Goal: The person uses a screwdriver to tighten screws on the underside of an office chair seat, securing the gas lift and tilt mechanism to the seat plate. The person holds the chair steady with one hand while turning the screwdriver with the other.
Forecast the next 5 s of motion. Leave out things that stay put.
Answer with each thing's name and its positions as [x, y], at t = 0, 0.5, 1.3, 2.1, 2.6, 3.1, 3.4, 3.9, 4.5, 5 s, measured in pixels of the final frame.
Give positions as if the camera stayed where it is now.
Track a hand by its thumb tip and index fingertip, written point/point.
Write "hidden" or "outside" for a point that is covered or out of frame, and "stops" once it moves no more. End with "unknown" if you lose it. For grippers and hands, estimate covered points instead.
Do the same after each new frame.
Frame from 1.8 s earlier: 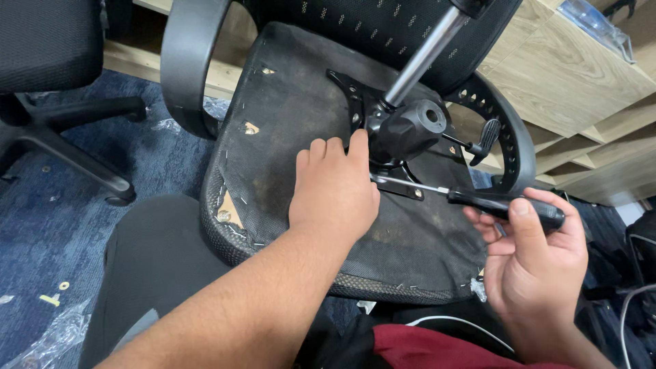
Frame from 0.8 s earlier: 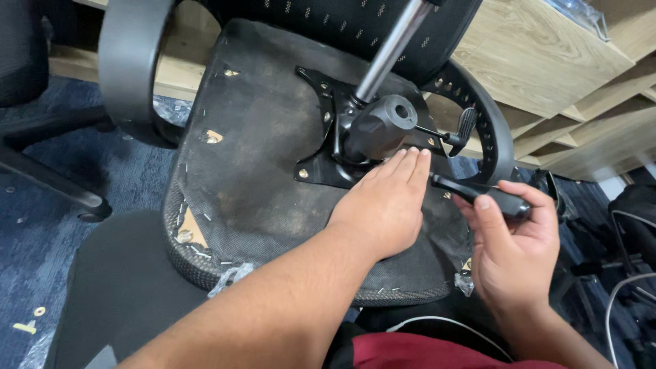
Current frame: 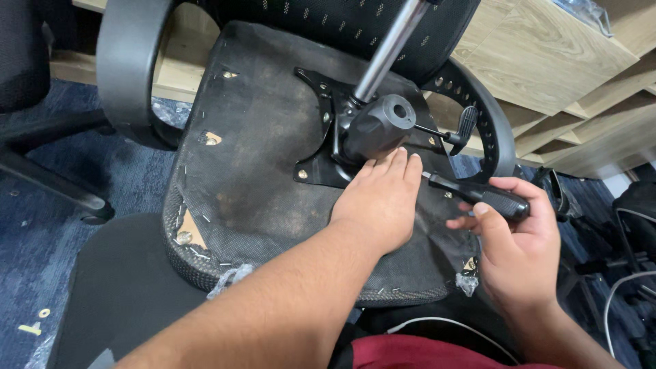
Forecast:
black-handled screwdriver: [454, 186] [449, 192] [449, 190] [434, 205] [451, 193] [427, 212] [437, 206] [443, 198] [454, 191] [453, 190]
left hand: [399, 199]/[410, 155] [399, 195]/[411, 168] [396, 194]/[411, 168] [400, 205]/[403, 186] [400, 203]/[409, 177] [406, 208]/[402, 190] [403, 200]/[404, 188] [402, 186]/[406, 181] stops
right hand: [484, 206]/[495, 185] [485, 204]/[488, 192] [486, 201]/[488, 184] [460, 197]/[443, 200] [464, 215]/[490, 192] [443, 216]/[449, 206] [437, 225]/[458, 201] [461, 226]/[483, 193] [481, 218]/[509, 191] [480, 212]/[500, 189]

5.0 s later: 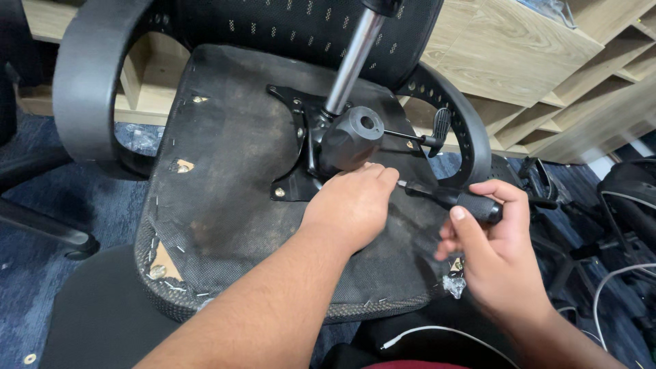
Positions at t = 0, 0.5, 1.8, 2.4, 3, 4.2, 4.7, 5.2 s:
left hand: [377, 195]/[384, 190] [375, 196]/[382, 188] [375, 193]/[386, 185] [383, 196]/[386, 188] [382, 200]/[386, 186] [377, 194]/[386, 188] [390, 192]/[388, 188] [393, 192]/[384, 192]
right hand: [458, 214]/[475, 189] [476, 215]/[479, 187] [448, 222]/[461, 200] [456, 217]/[471, 195] [464, 215]/[465, 197] [458, 217]/[471, 191] [467, 214]/[478, 189] [462, 222]/[477, 194]

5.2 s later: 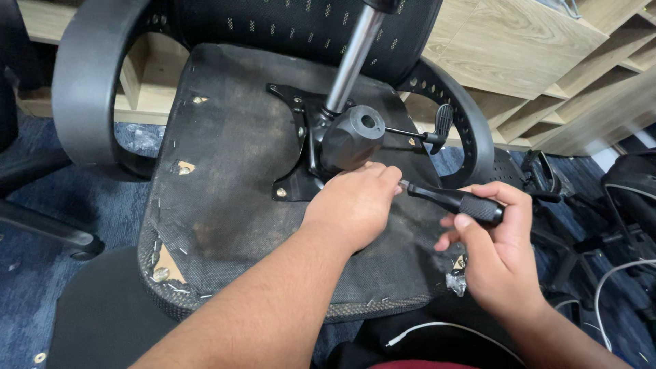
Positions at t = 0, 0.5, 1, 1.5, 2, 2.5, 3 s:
left hand: [396, 190]/[387, 190] [393, 188]/[388, 187] [374, 187]/[385, 183] stops
right hand: [466, 219]/[481, 192] [470, 214]/[474, 190] [470, 208]/[463, 192] [469, 206]/[477, 186] [474, 214]/[492, 186] [482, 211]/[478, 193] [468, 204]/[455, 192]

